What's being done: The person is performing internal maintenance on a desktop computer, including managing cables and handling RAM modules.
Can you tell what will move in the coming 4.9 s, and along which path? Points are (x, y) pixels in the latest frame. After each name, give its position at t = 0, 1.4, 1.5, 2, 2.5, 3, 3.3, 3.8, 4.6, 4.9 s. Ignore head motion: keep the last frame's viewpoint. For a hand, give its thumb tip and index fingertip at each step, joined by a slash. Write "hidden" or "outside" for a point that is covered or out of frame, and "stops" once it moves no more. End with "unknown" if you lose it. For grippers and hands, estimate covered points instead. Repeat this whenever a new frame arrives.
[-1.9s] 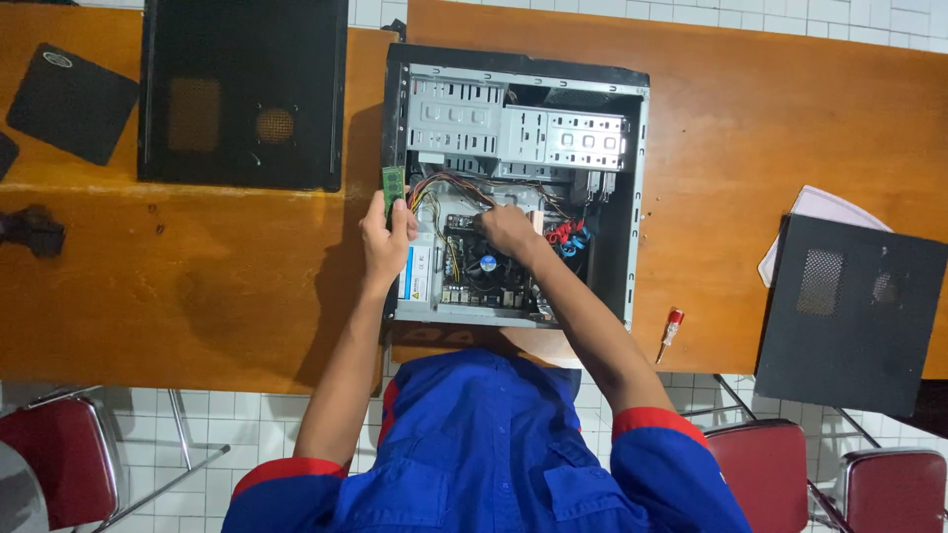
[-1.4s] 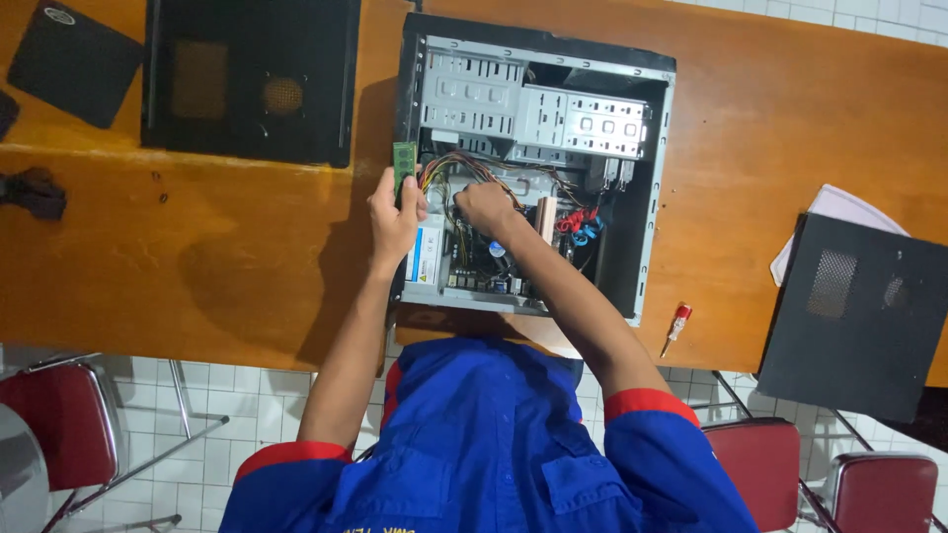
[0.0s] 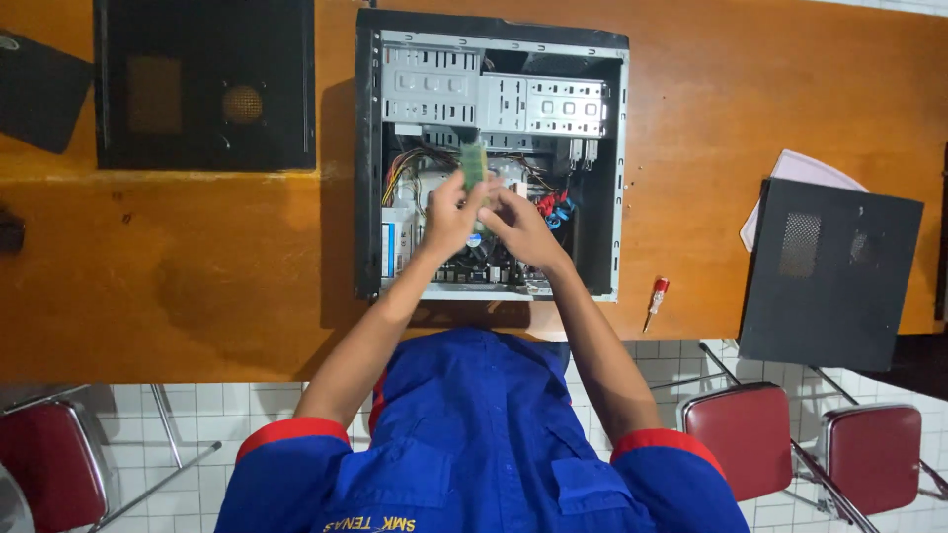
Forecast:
green RAM stick: (474, 167) (620, 196) (618, 195) (623, 192) (621, 190) (621, 188) (622, 189) (621, 189) (503, 207) (484, 209)
green RAM stick: (487, 212) hidden hidden (486, 199) (476, 202) (465, 206) (465, 205) (463, 204) hidden hidden
left hand: (495, 179)/(500, 172) (496, 207)/(492, 205) (496, 208)/(490, 207) (470, 203)/(467, 201) (457, 201)/(452, 191) (465, 231)/(473, 224) (468, 233)/(468, 216) (478, 257)/(467, 228) (484, 212)/(483, 178) (458, 207)/(456, 170)
right hand: (477, 212)/(477, 210) (618, 211)/(622, 209) (619, 210)/(621, 209) (623, 206)/(624, 207) (620, 205)/(621, 206) (620, 205)/(621, 204) (619, 204)/(620, 204) (619, 202)/(619, 206) (507, 230)/(508, 222) (499, 227)/(509, 205)

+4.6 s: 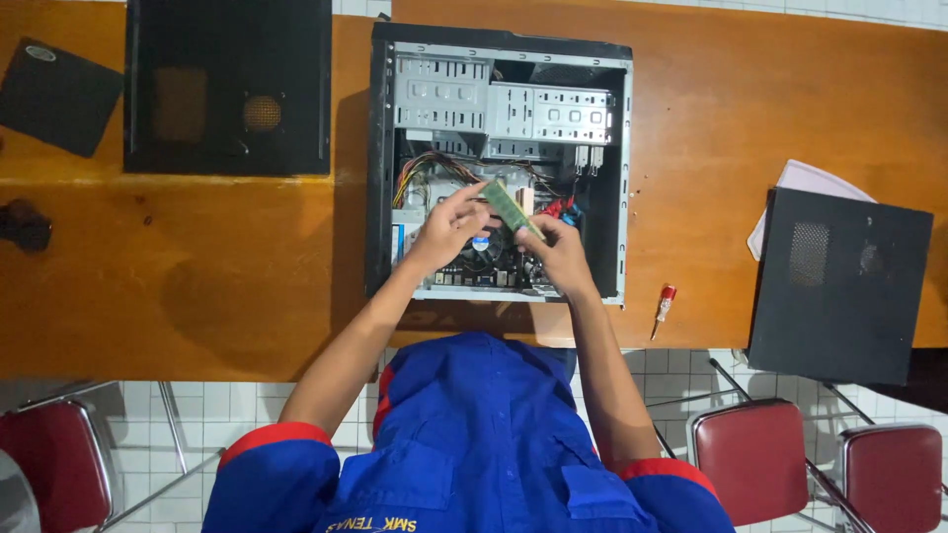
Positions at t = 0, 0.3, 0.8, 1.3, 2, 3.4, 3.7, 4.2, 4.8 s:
green RAM stick: (510, 210) (492, 212) (506, 193) (554, 162) (508, 186) (462, 206) stops
left hand: (491, 214)/(490, 182) (467, 210)/(465, 175) (497, 227)/(494, 217) (418, 185)/(422, 173) (414, 182)/(422, 177) (409, 177)/(419, 175) (411, 179)/(420, 177) (410, 178)/(419, 177) (426, 185)/(432, 184)
right hand: (514, 233)/(515, 225) (507, 230)/(516, 209) (498, 207)/(508, 205) (546, 176)/(551, 166) (510, 198)/(515, 182) (476, 211)/(473, 210) stops

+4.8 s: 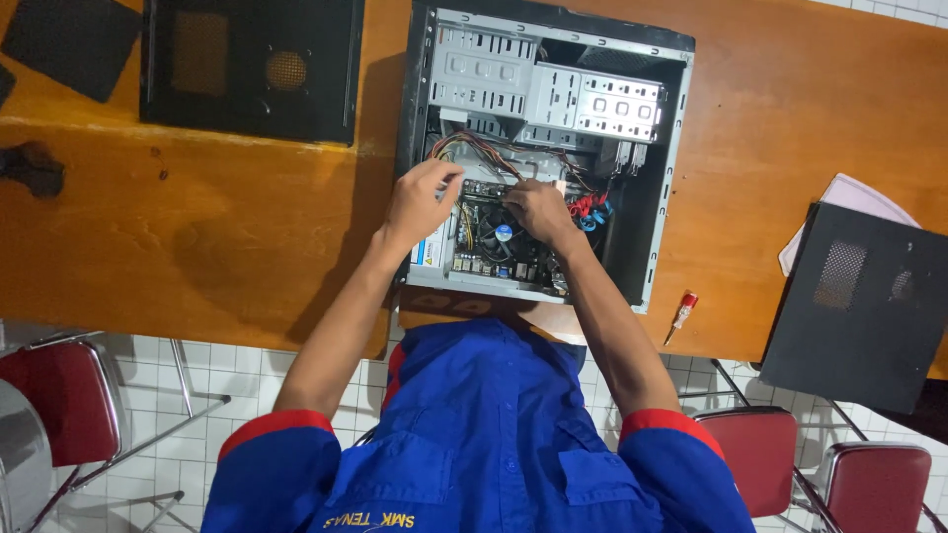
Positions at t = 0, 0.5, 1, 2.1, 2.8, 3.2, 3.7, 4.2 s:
left hand: (459, 173)/(465, 172) (483, 190)/(480, 190) (479, 190)/(482, 194) (476, 193)/(477, 186) (472, 198)/(473, 177) (469, 203)/(464, 194) stops
right hand: (509, 203)/(506, 203) (511, 203)/(510, 203) (576, 168)/(571, 162) (533, 201)/(548, 170) (532, 201)/(543, 178) (530, 207)/(543, 192) stops

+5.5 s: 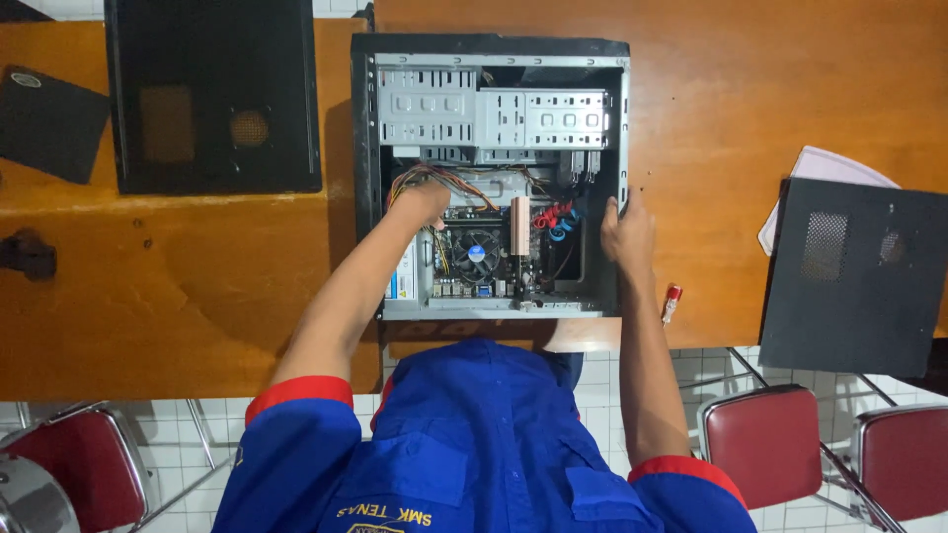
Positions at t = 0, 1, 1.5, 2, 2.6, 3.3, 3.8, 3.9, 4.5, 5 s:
left hand: (440, 229)/(432, 219) (454, 230)/(438, 209) (455, 226)/(433, 224) (452, 229)/(436, 218) (513, 224)/(482, 194) (508, 220)/(481, 194) (511, 218)/(468, 199) stops

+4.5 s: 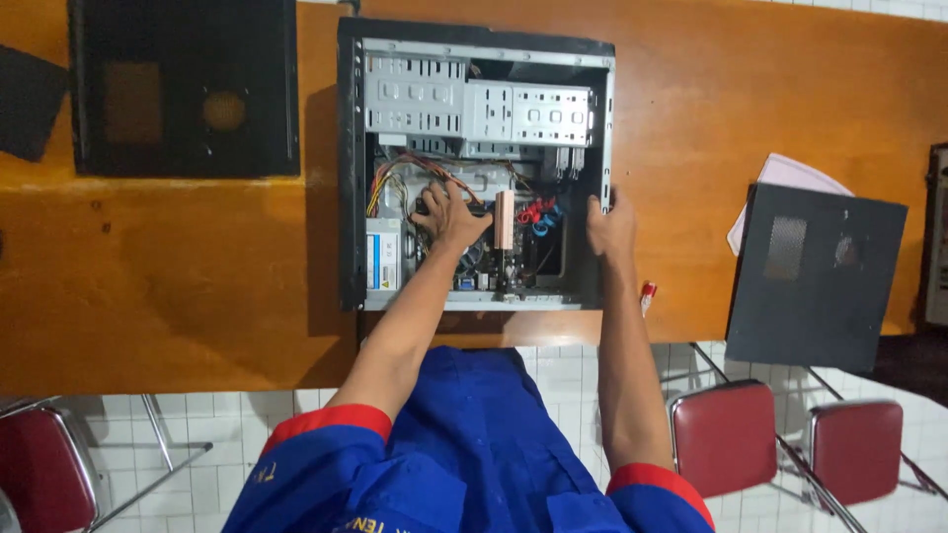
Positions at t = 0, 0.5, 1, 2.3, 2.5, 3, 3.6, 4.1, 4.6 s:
left hand: (494, 211)/(454, 190) (493, 210)/(455, 189) (492, 212)/(453, 191) (380, 225)/(381, 199) stops
right hand: (594, 197)/(603, 192) (594, 193)/(602, 190) (592, 194)/(602, 190) (409, 253)/(417, 256) (418, 241)/(426, 248) (427, 263)/(426, 258) (427, 266)/(428, 262) stops

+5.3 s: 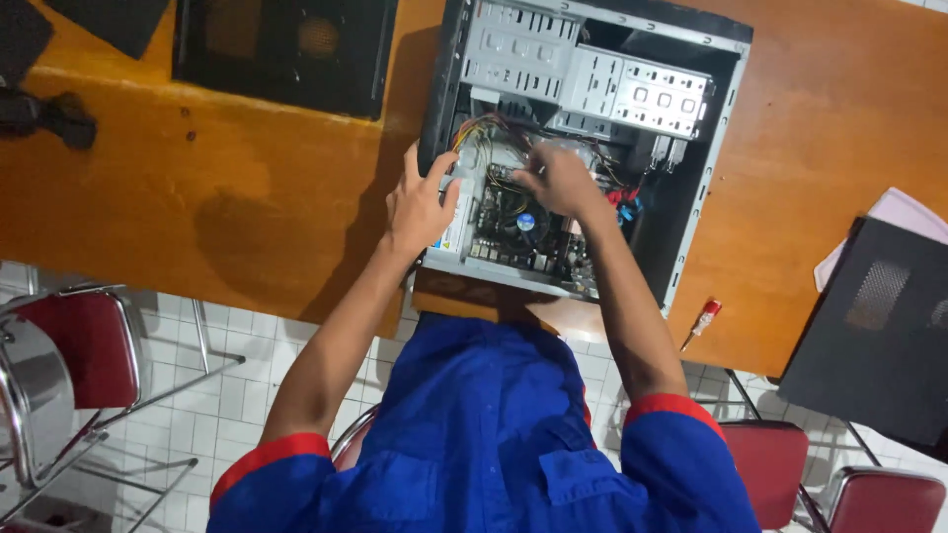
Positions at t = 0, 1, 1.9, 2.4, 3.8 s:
yellow and black power cable: (492, 145) (566, 149) (528, 148) (521, 113) (514, 129)
left hand: (455, 182)/(458, 158) (467, 192)/(468, 152) (471, 148)/(487, 141) (480, 135)/(482, 123) (503, 148)/(480, 147)
right hand: (513, 177)/(531, 172) (664, 145)/(673, 151) (592, 217)/(602, 210) (548, 197)/(545, 183) (507, 201)/(507, 190)

